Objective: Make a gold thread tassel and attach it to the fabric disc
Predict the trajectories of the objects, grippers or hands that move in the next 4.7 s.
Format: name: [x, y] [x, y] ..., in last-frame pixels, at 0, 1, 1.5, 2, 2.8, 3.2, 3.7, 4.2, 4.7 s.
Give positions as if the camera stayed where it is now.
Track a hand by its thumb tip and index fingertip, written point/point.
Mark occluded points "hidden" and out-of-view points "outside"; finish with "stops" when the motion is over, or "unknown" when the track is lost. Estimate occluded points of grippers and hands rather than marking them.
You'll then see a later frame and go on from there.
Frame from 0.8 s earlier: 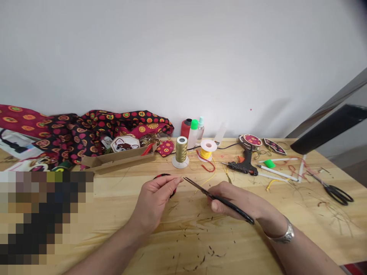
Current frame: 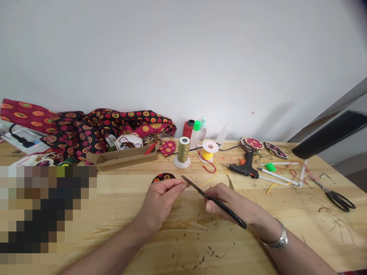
black-handled scissors: [214, 200] [215, 199] [208, 214] [208, 224] [210, 231] stops
thin gold thread strand: [188, 184] [184, 181] [175, 171] [176, 171] [177, 174] [179, 174] [181, 176] [183, 179] [183, 179]
left hand: [187, 185]/[191, 182] [185, 180]/[186, 182] [176, 171]/[176, 172] [177, 172]/[177, 173] [180, 173]/[179, 176] [180, 174]/[180, 175] [180, 175]/[182, 176] [183, 178]/[185, 183] [184, 179]/[186, 182]
right hand: [202, 205]/[213, 214] [200, 209]/[220, 208] [209, 223]/[220, 217] [225, 229]/[221, 228] [188, 211]/[190, 214] [190, 194]/[191, 200] [182, 180]/[184, 188] [182, 182]/[185, 190] [180, 184]/[185, 192]

